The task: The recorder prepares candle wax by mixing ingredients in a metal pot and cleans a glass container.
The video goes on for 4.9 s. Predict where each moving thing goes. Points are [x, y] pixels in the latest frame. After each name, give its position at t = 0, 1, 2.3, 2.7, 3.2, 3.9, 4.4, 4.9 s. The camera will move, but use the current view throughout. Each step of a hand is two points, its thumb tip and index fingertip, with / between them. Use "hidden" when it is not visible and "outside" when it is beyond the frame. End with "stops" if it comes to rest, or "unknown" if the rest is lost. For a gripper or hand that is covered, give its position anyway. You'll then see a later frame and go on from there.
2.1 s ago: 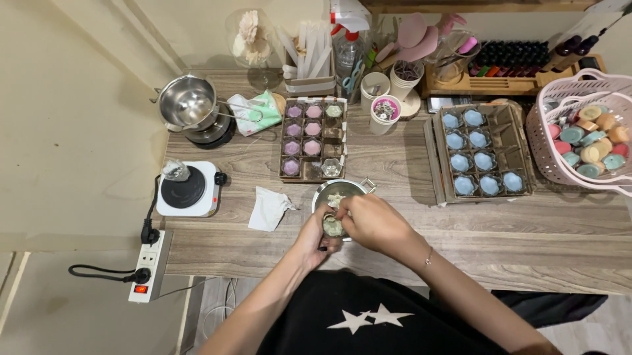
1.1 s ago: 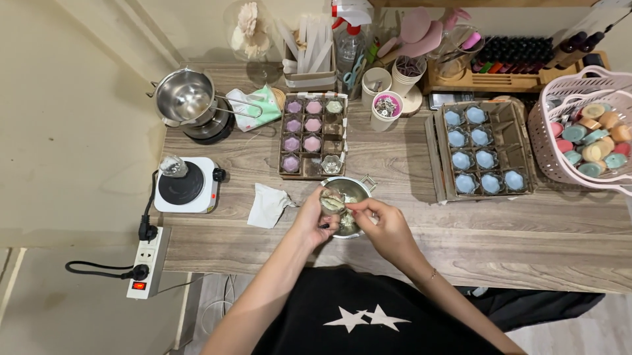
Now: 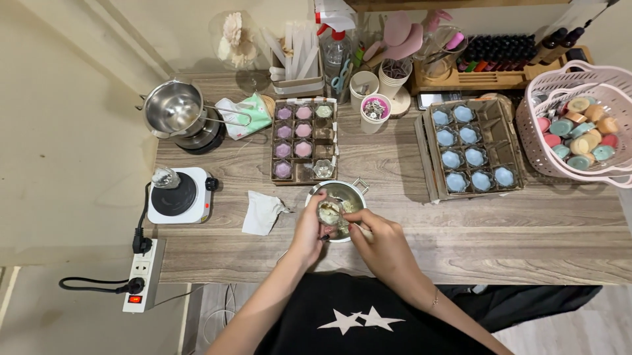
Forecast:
small gold scraping tool with cream handle: [348, 219] [349, 213] [342, 202] hidden hidden [340, 208] stops
left hand: [321, 194]/[332, 197] [328, 196]/[333, 205] [317, 185]/[332, 184] [314, 195]/[325, 198] [323, 193]/[333, 196] stops
right hand: [350, 228]/[346, 217] [356, 220]/[351, 213] [352, 218]/[348, 199] [351, 207]/[346, 199] [350, 201]/[345, 199] [352, 222]/[344, 211] [355, 221]/[348, 210] [348, 224]/[344, 212]

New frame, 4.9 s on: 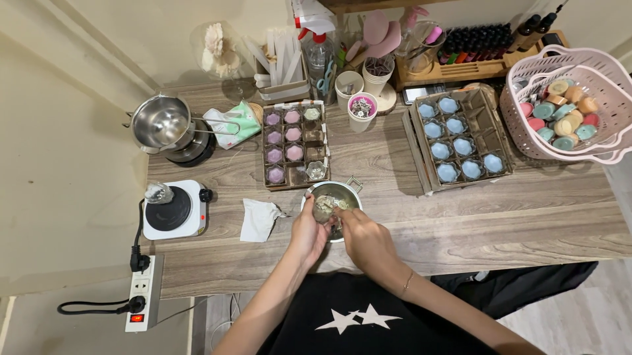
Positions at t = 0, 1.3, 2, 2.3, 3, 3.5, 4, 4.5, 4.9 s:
small gold scraping tool with cream handle: [335, 209] [352, 216] [358, 213] [362, 222] [336, 211] [336, 205] [336, 200] stops
left hand: [309, 195]/[326, 197] [312, 205]/[321, 207] [327, 227]/[322, 206] [328, 221]/[316, 202] [301, 195]/[316, 192] [309, 187]/[325, 190] [310, 189]/[323, 190] [306, 188]/[318, 190] [320, 194]/[331, 200]
right hand: [343, 223]/[338, 212] [364, 228]/[359, 218] [372, 230]/[366, 218] [373, 231]/[367, 219] [349, 230]/[340, 214] [345, 228]/[340, 207] [359, 233]/[346, 202] [346, 203]/[340, 203] [347, 200]/[344, 203]

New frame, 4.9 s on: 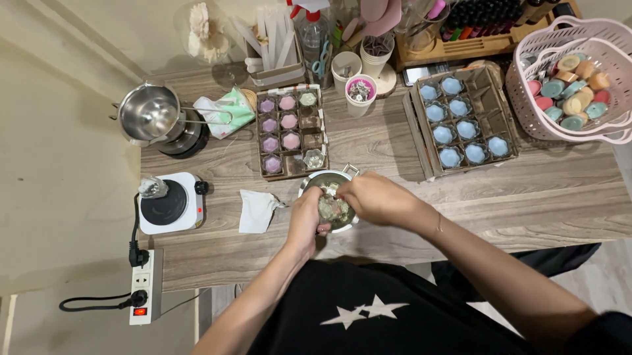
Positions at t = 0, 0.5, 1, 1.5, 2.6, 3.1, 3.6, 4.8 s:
small clear glass candle jar: [328, 207] [317, 198] [314, 196] [318, 200] [322, 206] [323, 211] stops
small gold scraping tool with cream handle: [332, 192] [333, 195] [359, 202] [340, 200] [338, 208] stops
left hand: [316, 188]/[327, 194] [310, 181]/[319, 188] [314, 187]/[310, 191] [311, 182]/[326, 190] [315, 193]/[325, 202] [312, 198]/[324, 207] [311, 200]/[322, 207] [307, 201]/[319, 205]
right hand: [343, 194]/[341, 197] [342, 198]/[334, 195] [371, 211]/[365, 205] [359, 215]/[349, 203] [352, 218]/[350, 218] [349, 223]/[349, 225] [349, 223]/[349, 224] [344, 221]/[344, 219]

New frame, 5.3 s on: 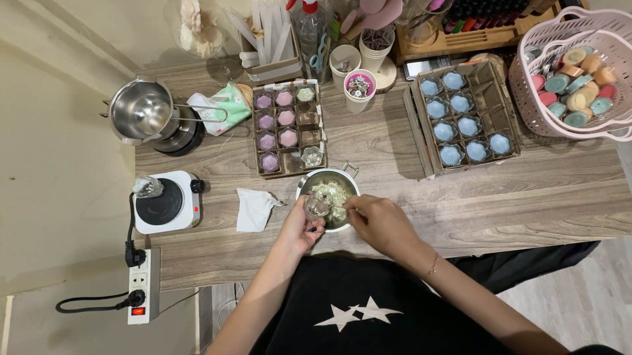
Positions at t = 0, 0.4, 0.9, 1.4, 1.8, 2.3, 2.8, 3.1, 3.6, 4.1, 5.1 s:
small clear glass candle jar: [318, 204] [319, 205] [321, 205] [321, 207] [320, 206] [320, 206] [321, 203] [318, 204] [308, 207] [312, 205] [314, 186]
small gold scraping tool with cream handle: [341, 206] [335, 209] [334, 209] [334, 209] [333, 208] [333, 209] [332, 207] [331, 207] [353, 212] [333, 209] [329, 195]
left hand: [305, 193]/[316, 200] [310, 192]/[320, 200] [311, 192]/[323, 200] [308, 195]/[321, 203] [306, 195]/[321, 202] [305, 195]/[319, 202] [304, 196]/[317, 203] [303, 195]/[316, 201] [297, 196]/[306, 195] [300, 193]/[310, 198] [302, 173]/[313, 181]
right hand: [350, 212]/[348, 210] [344, 215]/[342, 216] [344, 216]/[341, 214] [342, 224]/[340, 216] [340, 224]/[338, 217] [341, 226]/[339, 220] [339, 225]/[339, 220] [339, 222]/[339, 217] [358, 212]/[356, 212] [345, 220]/[340, 211] [339, 203]/[338, 203]

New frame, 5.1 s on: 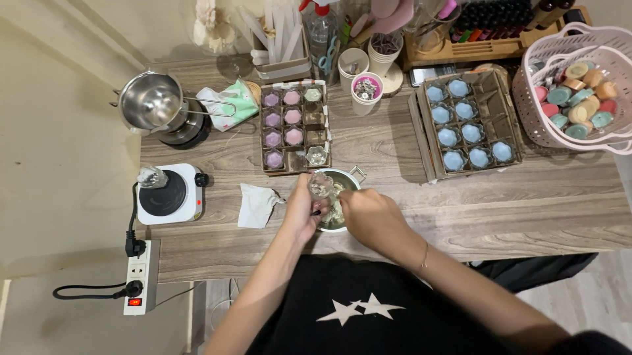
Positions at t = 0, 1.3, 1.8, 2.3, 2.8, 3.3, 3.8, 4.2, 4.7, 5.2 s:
small clear glass candle jar: [320, 185] [312, 196] [308, 206] [307, 207] [307, 203] [307, 190] [308, 183] stops
small gold scraping tool with cream handle: [336, 194] [329, 195] [318, 204] [315, 209] [312, 204] [318, 191] [323, 190] [333, 193] [328, 195] [324, 195]
left hand: [309, 172]/[320, 181] [310, 168]/[322, 188] [319, 176]/[324, 199] [324, 178]/[322, 209] [323, 177]/[323, 206] [296, 173]/[320, 178] [287, 158]/[317, 166] [297, 159]/[316, 186] [299, 162]/[315, 192] [302, 159]/[322, 185]
right hand: [345, 203]/[344, 203] [343, 207]/[343, 204] [331, 209]/[322, 196] [330, 216]/[325, 212] [323, 209]/[321, 205] [333, 198]/[330, 192] [334, 197]/[332, 190] [339, 198]/[334, 192] [336, 203]/[333, 197] [332, 203]/[328, 195]

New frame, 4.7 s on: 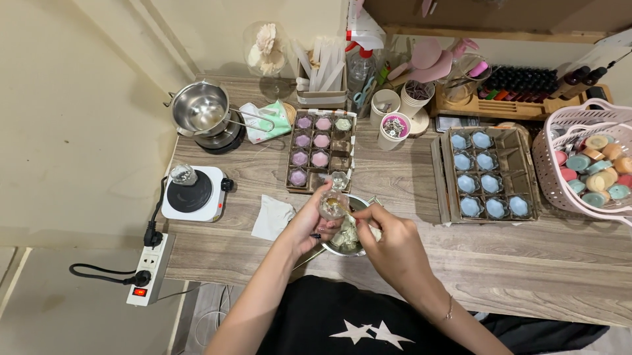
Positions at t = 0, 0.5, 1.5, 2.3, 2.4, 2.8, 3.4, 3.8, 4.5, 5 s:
small clear glass candle jar: [334, 205] [334, 203] [335, 209] [331, 204] [332, 207] [340, 214] [343, 218] [342, 215] [329, 223] [326, 220]
small gold scraping tool with cream handle: [353, 215] [349, 214] [351, 216] [354, 214] [356, 215] [357, 220] [353, 231] [351, 228] [369, 231] [375, 246]
left hand: [327, 180]/[338, 210] [331, 178]/[345, 205] [335, 183]/[329, 219] [328, 181]/[336, 210] [330, 182]/[336, 211] [336, 190]/[346, 209] [337, 195]/[349, 211] [336, 194]/[345, 215] [320, 209]/[329, 219] [317, 209]/[325, 213]
right hand: [360, 224]/[357, 217] [356, 222]/[353, 214] [364, 224]/[360, 219] [362, 221]/[360, 220] [363, 222]/[362, 221] [365, 227]/[360, 222] [363, 247]/[360, 242] [359, 241]/[358, 236] [378, 249]/[376, 235] [386, 259]/[384, 251]

